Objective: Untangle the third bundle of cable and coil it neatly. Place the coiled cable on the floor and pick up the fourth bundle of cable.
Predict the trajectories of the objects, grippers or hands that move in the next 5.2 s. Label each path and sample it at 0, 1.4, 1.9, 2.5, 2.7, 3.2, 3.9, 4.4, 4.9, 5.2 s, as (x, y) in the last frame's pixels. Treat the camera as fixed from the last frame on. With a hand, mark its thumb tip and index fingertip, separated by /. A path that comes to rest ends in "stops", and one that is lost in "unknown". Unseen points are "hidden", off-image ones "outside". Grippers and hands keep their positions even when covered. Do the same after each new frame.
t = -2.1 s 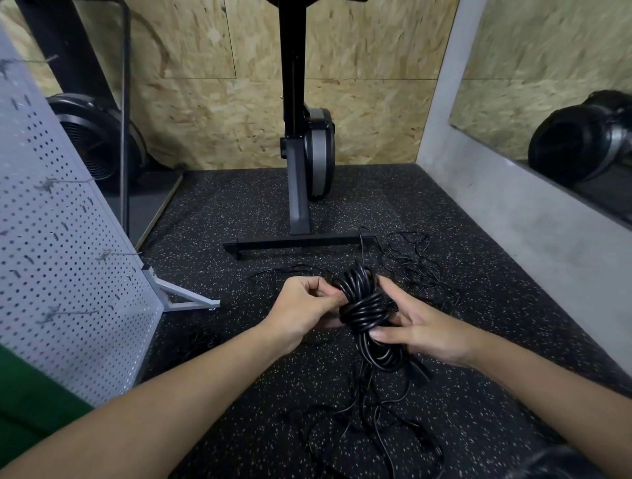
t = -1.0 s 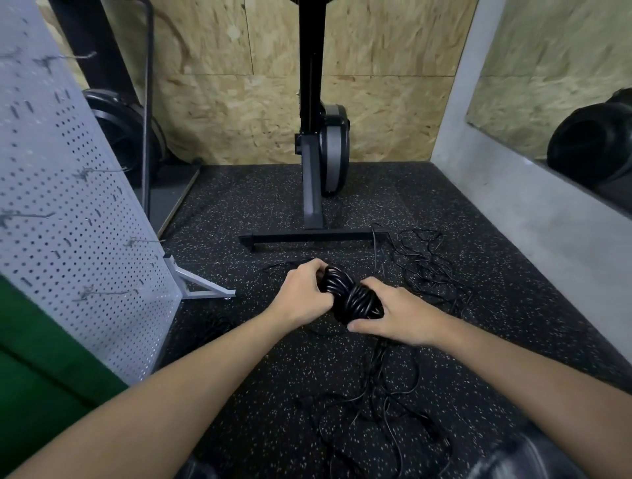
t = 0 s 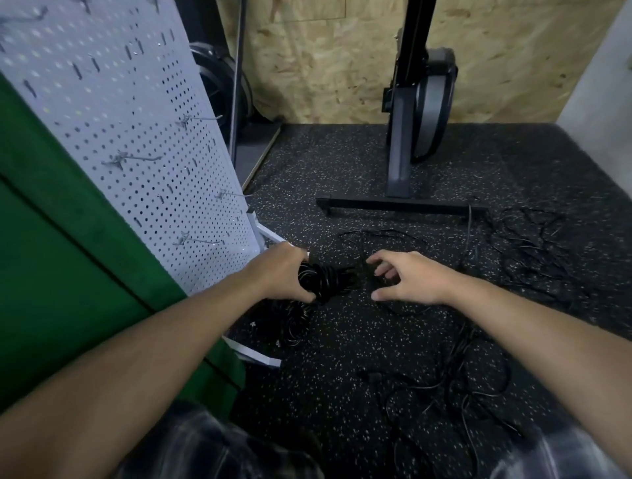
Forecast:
coiled black cable bundle: (324, 279) (278, 309) (278, 309) (278, 309) (278, 309) (278, 309) hidden hidden hidden hidden
long black power cable: (454, 375) (454, 375) (454, 375) (454, 375) (441, 389) (446, 376) (518, 303) (498, 246) (488, 220) (477, 210)
left hand: (315, 299)/(302, 276) (269, 313)/(251, 299) (361, 293)/(357, 280) (407, 371)/(406, 363) (390, 385)/(393, 372) (401, 341)/(406, 344) (526, 310)/(507, 291) (477, 278)/(478, 287) (469, 178)/(474, 188) (455, 174)/(456, 182)
right hand: (371, 299)/(367, 262) (364, 329)/(359, 316) (407, 328)/(401, 305) (469, 394)/(460, 376) (458, 414)/(453, 405) (464, 390)/(457, 389) (529, 252)/(517, 261) (587, 190)/(541, 194) (534, 206)/(511, 223) (480, 224)/(476, 241)

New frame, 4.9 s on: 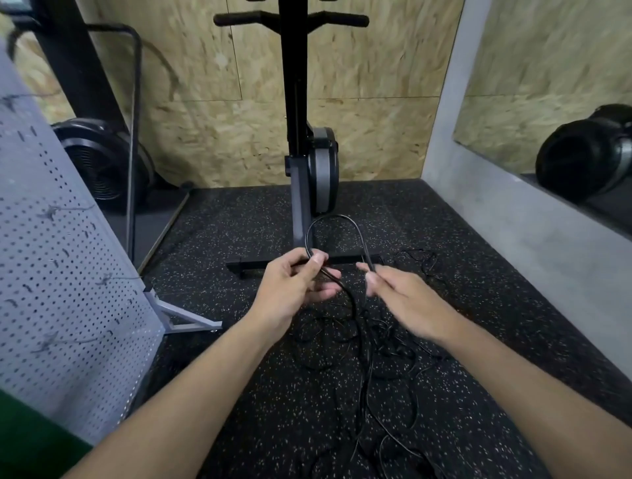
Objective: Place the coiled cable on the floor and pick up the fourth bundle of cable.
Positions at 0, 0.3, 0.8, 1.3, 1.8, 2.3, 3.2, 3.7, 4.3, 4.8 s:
long black power cable: (351, 281) (340, 275) (352, 268) (395, 290) (364, 299) (352, 307) (356, 313) (354, 294) (334, 289) (381, 256)
left hand: (320, 255)/(328, 261) (309, 253)/(311, 259) (348, 340)/(366, 328) (368, 301)/(357, 305) (353, 285)/(345, 278) (347, 316)/(336, 313) (342, 318)/(341, 280) (323, 273)/(330, 285) (310, 252)/(319, 258) (371, 359)/(378, 356)
right hand: (368, 273)/(358, 287) (335, 291)/(336, 306) (341, 260)/(336, 279) (412, 267)/(400, 280) (356, 306)/(366, 322) (346, 309)/(352, 320) (376, 323)/(380, 337) (371, 309)/(360, 309) (340, 311)/(330, 317) (375, 257)/(364, 269)

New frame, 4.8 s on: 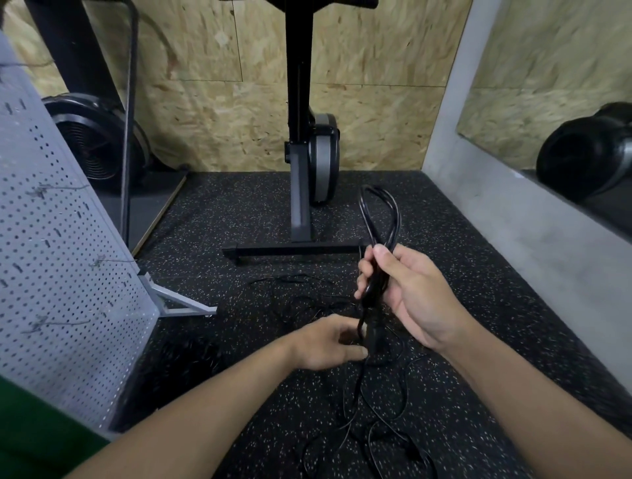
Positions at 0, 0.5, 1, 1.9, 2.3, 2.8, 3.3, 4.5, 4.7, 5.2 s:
long black power cable: (379, 247) (373, 282) (352, 303) (373, 260) (363, 275) (393, 257) (383, 283) (389, 268) (381, 266) (376, 276)
left hand: (365, 349)/(372, 346) (364, 301)/(356, 297) (349, 288)/(342, 283) (355, 279)/(350, 268) (352, 286)/(338, 292) (365, 352)/(364, 359) (359, 279)/(362, 277) (343, 288)/(349, 290) (349, 275)/(345, 273) (349, 272)/(340, 283)
right hand: (374, 249)/(363, 260) (382, 285)/(387, 302) (360, 309)/(355, 335) (382, 264)/(368, 277) (359, 291)/(350, 297) (385, 258)/(374, 265) (398, 258)/(383, 286) (398, 276)/(395, 291) (387, 282)/(381, 292) (371, 290)/(369, 296)

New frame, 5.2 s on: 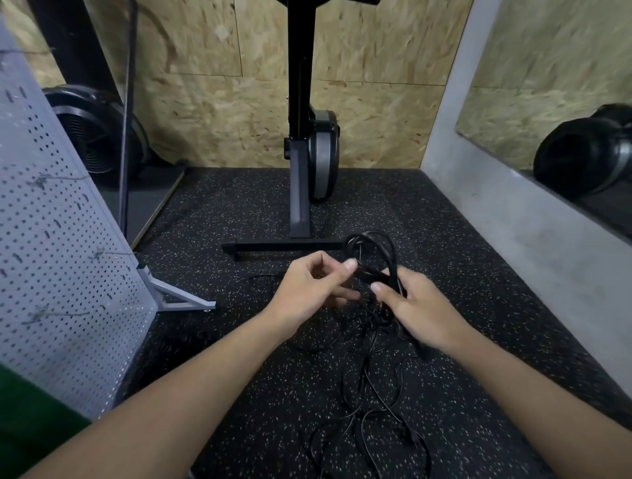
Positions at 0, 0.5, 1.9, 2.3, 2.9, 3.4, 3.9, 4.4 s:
long black power cable: (378, 269) (422, 242) (393, 266) (398, 261) (374, 279) (408, 252) (385, 284) (370, 291)
left hand: (352, 265)/(343, 276) (356, 334)/(353, 341) (343, 286)/(349, 280) (364, 265)/(359, 270) (359, 275)/(352, 289) (355, 334)/(358, 336) (370, 269)/(368, 263) (366, 274)/(345, 270)
right hand: (373, 283)/(372, 289) (410, 247)/(402, 253) (395, 277)/(387, 292) (395, 271)/(391, 285) (362, 292)/(353, 301) (393, 252)/(379, 254) (382, 267)/(368, 297) (364, 300)/(380, 323)

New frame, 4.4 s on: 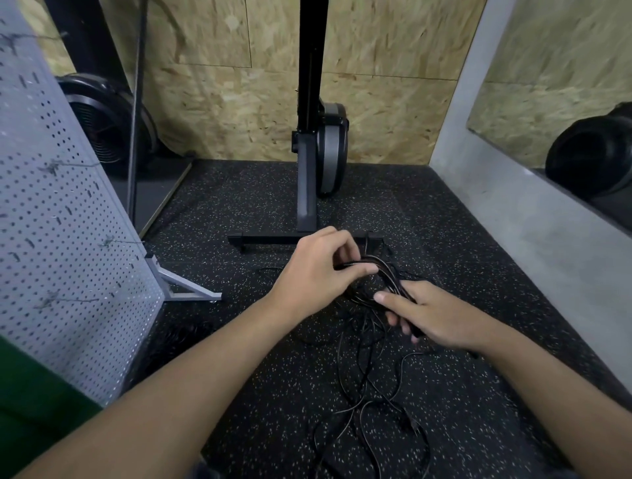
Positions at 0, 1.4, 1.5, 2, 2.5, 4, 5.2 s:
long black power cable: (380, 284) (387, 258) (392, 257) (424, 245) (414, 252) (398, 245) (430, 265)
left hand: (377, 267)/(356, 262) (361, 252)/(357, 266) (361, 247)/(351, 261) (373, 323)/(369, 329) (401, 264)/(388, 252) (359, 250)/(362, 258) (368, 301)/(362, 303)
right hand: (374, 293)/(389, 317) (377, 280)/(364, 273) (381, 276)/(373, 280) (410, 246)/(397, 250) (406, 237)/(386, 244) (383, 266)/(375, 251) (416, 281)/(425, 291)

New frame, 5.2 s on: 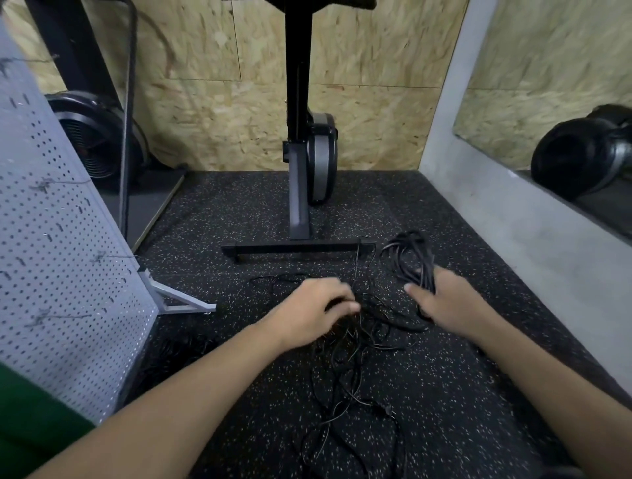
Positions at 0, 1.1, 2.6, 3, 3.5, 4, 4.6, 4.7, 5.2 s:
long black power cable: (415, 269) (381, 276) (415, 253) (379, 293) (386, 279) (401, 238) (391, 253) (400, 247) (418, 246)
left hand: (356, 306)/(351, 309) (339, 294)/(343, 303) (355, 319)/(347, 322) (373, 282)/(361, 268) (331, 302)/(347, 300) (356, 243)/(366, 251) (351, 241)/(336, 257) (350, 292)/(354, 279) (367, 331)/(371, 324)
right hand: (403, 285)/(412, 294) (376, 294)/(384, 309) (398, 264)/(406, 278) (358, 284)/(355, 313) (381, 300)/(387, 305) (385, 256)/(375, 249) (371, 271)/(369, 276) (379, 261)/(379, 265) (403, 241)/(386, 241)

